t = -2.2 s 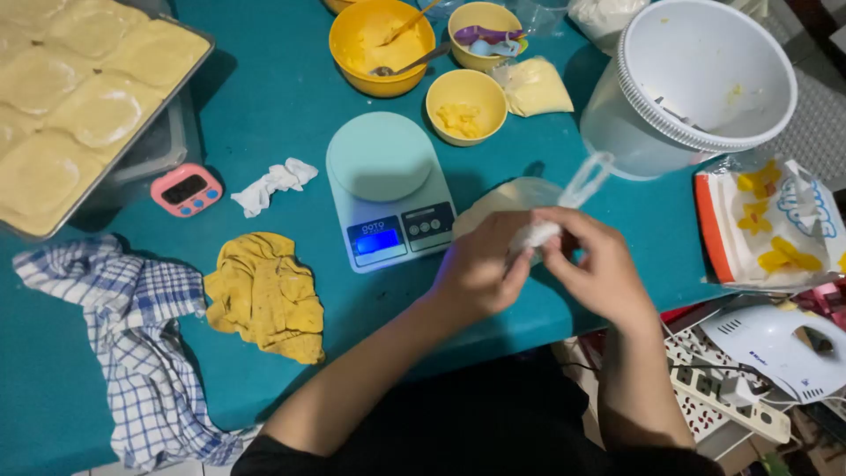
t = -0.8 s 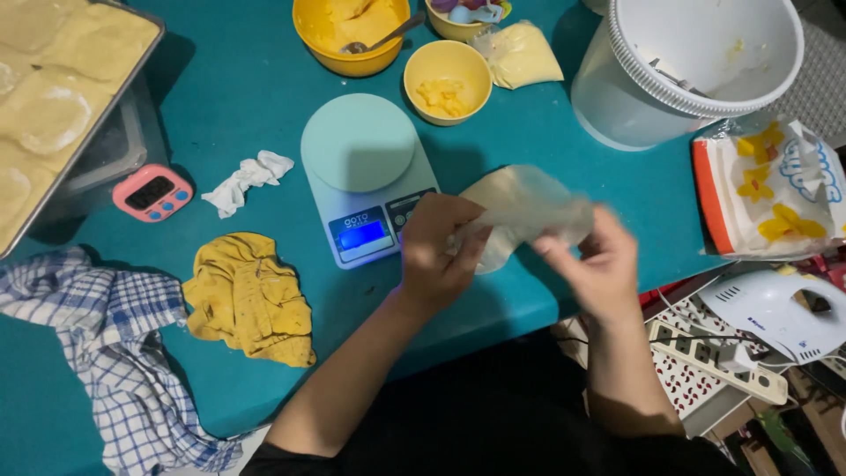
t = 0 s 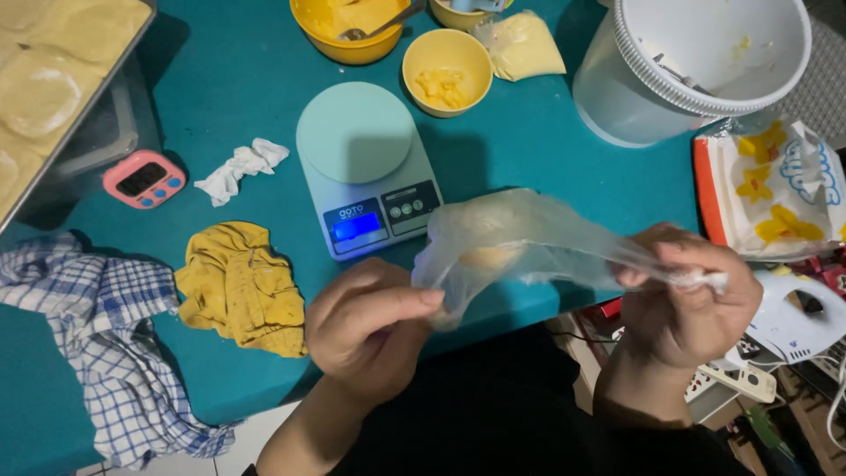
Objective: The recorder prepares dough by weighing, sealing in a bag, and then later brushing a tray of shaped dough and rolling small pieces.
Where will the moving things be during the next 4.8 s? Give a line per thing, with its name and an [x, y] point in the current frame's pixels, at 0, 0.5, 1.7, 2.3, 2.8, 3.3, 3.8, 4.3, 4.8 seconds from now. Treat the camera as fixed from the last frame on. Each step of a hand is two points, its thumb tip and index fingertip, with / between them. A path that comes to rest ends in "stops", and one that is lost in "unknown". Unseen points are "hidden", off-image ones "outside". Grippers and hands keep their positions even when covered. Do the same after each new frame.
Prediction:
clear plastic bag of dough: [502, 241] [512, 251] [479, 235] [473, 227] [471, 240] [470, 245] [474, 249] [459, 235] [463, 232]
left hand: [425, 296]/[426, 291] [424, 317]/[424, 267] [530, 295]/[531, 265] [538, 313]/[537, 265] [472, 296]/[469, 318] [492, 278]/[489, 290] [483, 336]/[473, 329] [520, 281]/[527, 274] [502, 266]/[500, 257]
right hand: [682, 278]/[658, 258] [663, 298]/[716, 244] [529, 328]/[534, 312] [539, 238]/[527, 274] [557, 152]/[530, 183] [496, 194]/[485, 222] [541, 162]/[525, 185] [512, 271]/[498, 241] [504, 269]/[515, 258]

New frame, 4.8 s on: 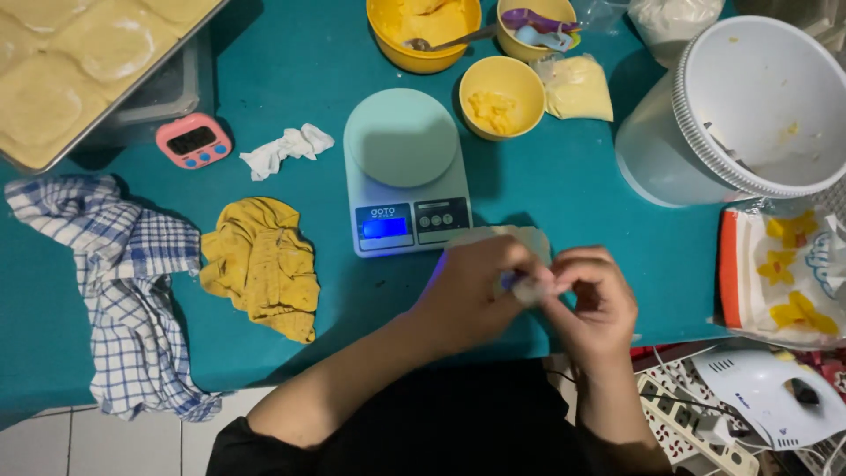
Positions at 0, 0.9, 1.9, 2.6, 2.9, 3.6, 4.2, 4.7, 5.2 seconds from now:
clear plastic bag of dough: [502, 246] [507, 269] outside outside stops
metal baking tray of shaped dough: [73, 46] [73, 46] [73, 46] outside outside [114, 94] [314, 189] [298, 176] [171, 159]
mint green kitchen scale: [406, 172] [406, 172] [406, 172] [406, 172] [406, 172] [406, 172] [406, 172] [406, 172] [419, 159]
small yellow bowl of butter: [501, 98] [501, 98] [501, 98] [501, 98] [501, 98] [501, 98] [501, 98] [550, 110] [563, 115]
left hand: [541, 286]/[540, 277] [492, 267]/[492, 261] outside [199, 6]/outside [207, 22]/[214, 14] [250, 177]/[245, 150] [410, 319]/[412, 295] [370, 336]/[367, 298] [266, 359]/[249, 291]
right hand: [535, 290]/[550, 281] [582, 272]/[579, 266] [573, 275]/[567, 273] [543, 273]/[538, 270] [547, 274]/[539, 272] [541, 273]/[537, 271] [547, 141]/[538, 162] [578, 132]/[576, 154] [469, 232]/[437, 211]

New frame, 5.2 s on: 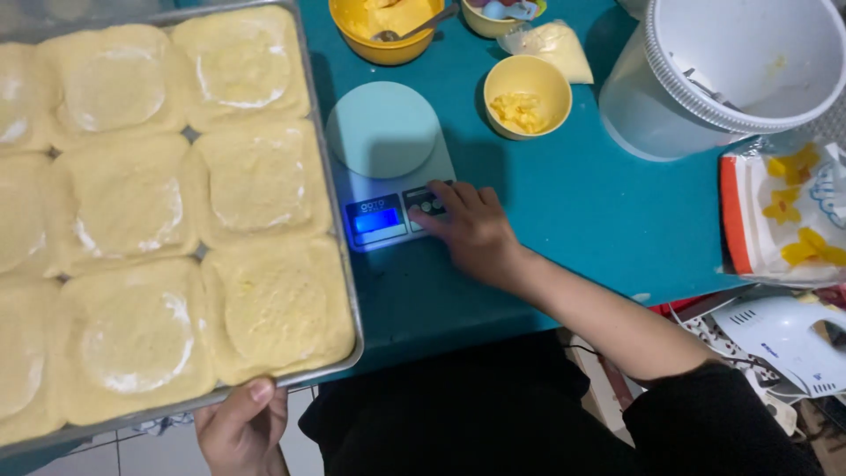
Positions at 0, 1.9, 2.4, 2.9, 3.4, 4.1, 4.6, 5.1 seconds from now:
metal baking tray of shaped dough: [130, 205] hidden [356, 201] [420, 218] [412, 189] stops
mint green kitchen scale: [391, 164] outside stops
small yellow bowl of butter: [527, 97] [527, 97] [527, 97] [561, 101] [569, 93] stops
right hand: [451, 230]/[415, 214] [219, 52]/[190, 50] [527, 111]/[481, 126] [563, 126]/[522, 137] [553, 129]/[529, 126] [460, 164]/[478, 98] [340, 163]/[358, 97] [301, 162]/[334, 97]

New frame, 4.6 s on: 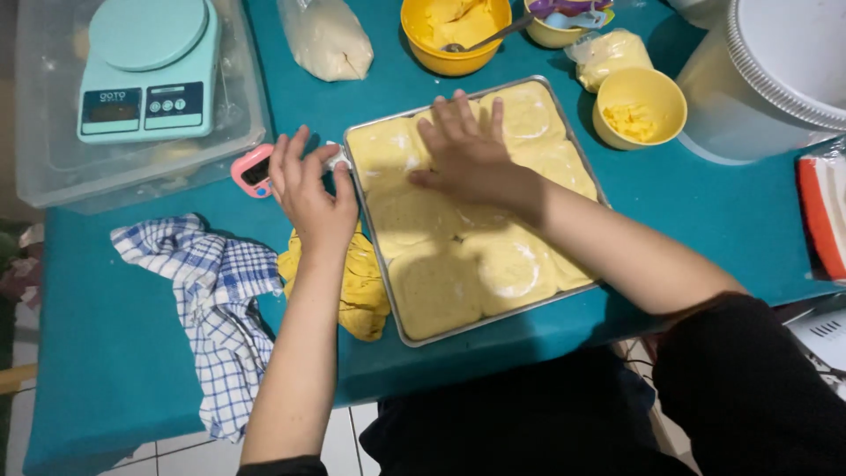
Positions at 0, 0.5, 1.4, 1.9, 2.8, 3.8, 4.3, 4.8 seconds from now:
right hand: [411, 181]/[424, 120] [376, 182]/[401, 122] [519, 279]/[545, 208] [465, 325]/[481, 252] [535, 295]/[549, 238] [566, 217]/[587, 180] [533, 213]/[552, 167] [554, 201]/[575, 153]

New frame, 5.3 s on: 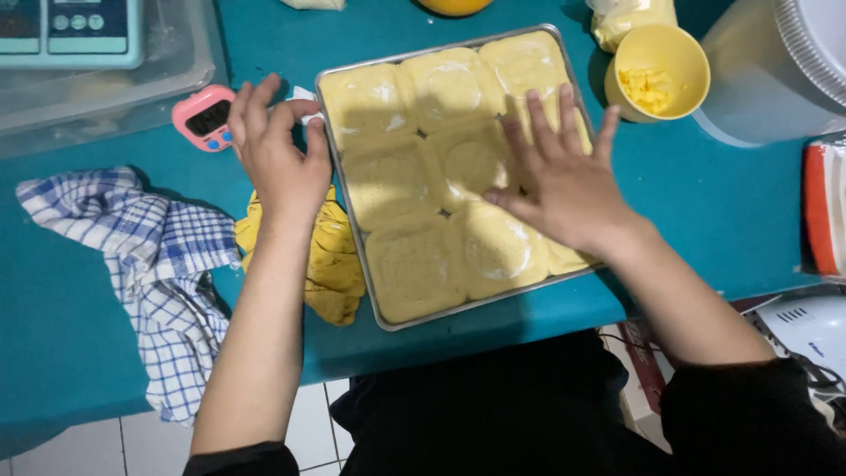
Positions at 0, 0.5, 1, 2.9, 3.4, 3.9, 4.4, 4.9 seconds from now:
orange pastry brush: hidden hidden hidden hidden hidden hidden [375, 111] [377, 93]
right hand: [486, 199]/[507, 120] [402, 317]/[403, 234] [387, 348]/[386, 263] unknown

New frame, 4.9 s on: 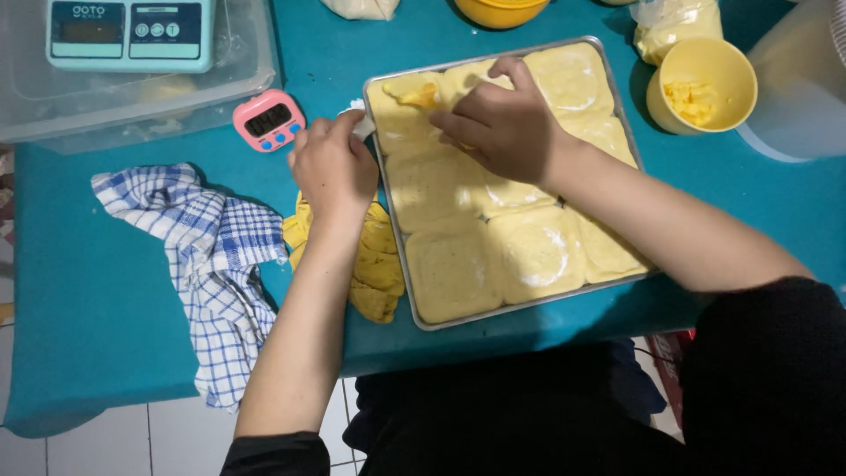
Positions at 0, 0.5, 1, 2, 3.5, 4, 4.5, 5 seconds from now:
orange pastry brush: [426, 100] [430, 147] [461, 130] [480, 53] [489, 74] [464, 91] [488, 49] [511, 10]
right hand: [446, 135]/[436, 123] [448, 175]/[440, 164] [488, 167]/[481, 155] [500, 20]/[492, 36] [507, 42]/[501, 55] [480, 51]/[473, 61] unknown

